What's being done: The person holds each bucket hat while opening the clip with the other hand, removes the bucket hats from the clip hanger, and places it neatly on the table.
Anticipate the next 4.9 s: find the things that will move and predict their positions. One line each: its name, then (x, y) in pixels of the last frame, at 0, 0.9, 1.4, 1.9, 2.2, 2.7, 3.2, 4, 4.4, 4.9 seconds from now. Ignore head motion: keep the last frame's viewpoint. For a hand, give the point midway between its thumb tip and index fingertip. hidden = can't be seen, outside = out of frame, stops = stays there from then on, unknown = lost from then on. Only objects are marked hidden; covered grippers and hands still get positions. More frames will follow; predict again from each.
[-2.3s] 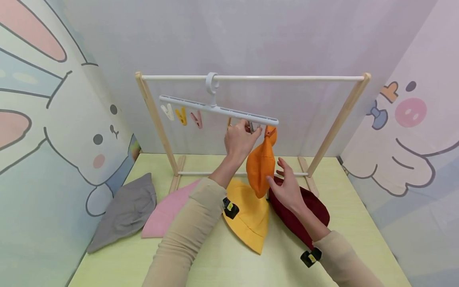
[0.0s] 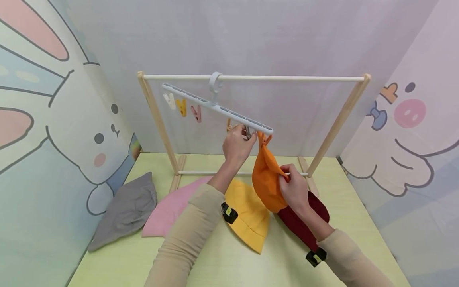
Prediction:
orange bucket hat: (269, 181) (270, 185) (272, 187) (270, 191) (266, 194) (264, 195) (263, 196) (269, 197) (273, 200) (285, 200)
left hand: (252, 133) (250, 131) (253, 134) (264, 142) (265, 144) (267, 144) (265, 144) (263, 143) (264, 142) (266, 142)
right hand: (281, 173) (283, 175) (282, 176) (278, 180) (274, 182) (271, 186) (270, 189) (277, 183) (281, 184) (294, 180)

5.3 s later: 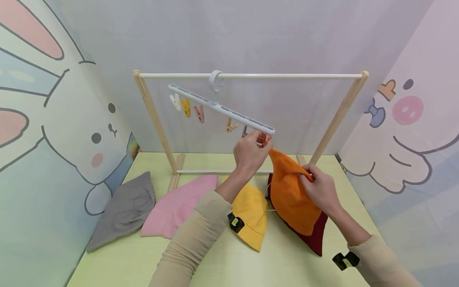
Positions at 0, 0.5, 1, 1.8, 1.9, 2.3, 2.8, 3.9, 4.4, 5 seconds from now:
orange bucket hat: (295, 196) (307, 191) (324, 191) (345, 201) (348, 201) (353, 201) (360, 200) (346, 200) (337, 197) (352, 206)
right hand: (301, 175) (317, 171) (336, 170) (359, 178) (361, 179) (370, 180) (379, 180) (355, 192) (340, 203) (342, 210)

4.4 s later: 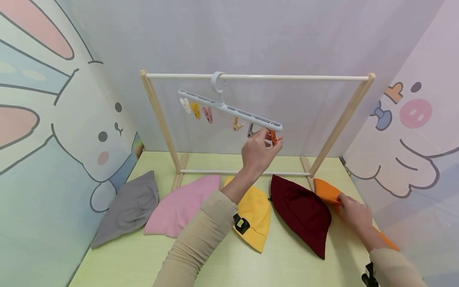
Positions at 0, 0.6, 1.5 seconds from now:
orange bucket hat: (342, 199) (357, 208) (357, 213)
right hand: (345, 205) (347, 213) (337, 222)

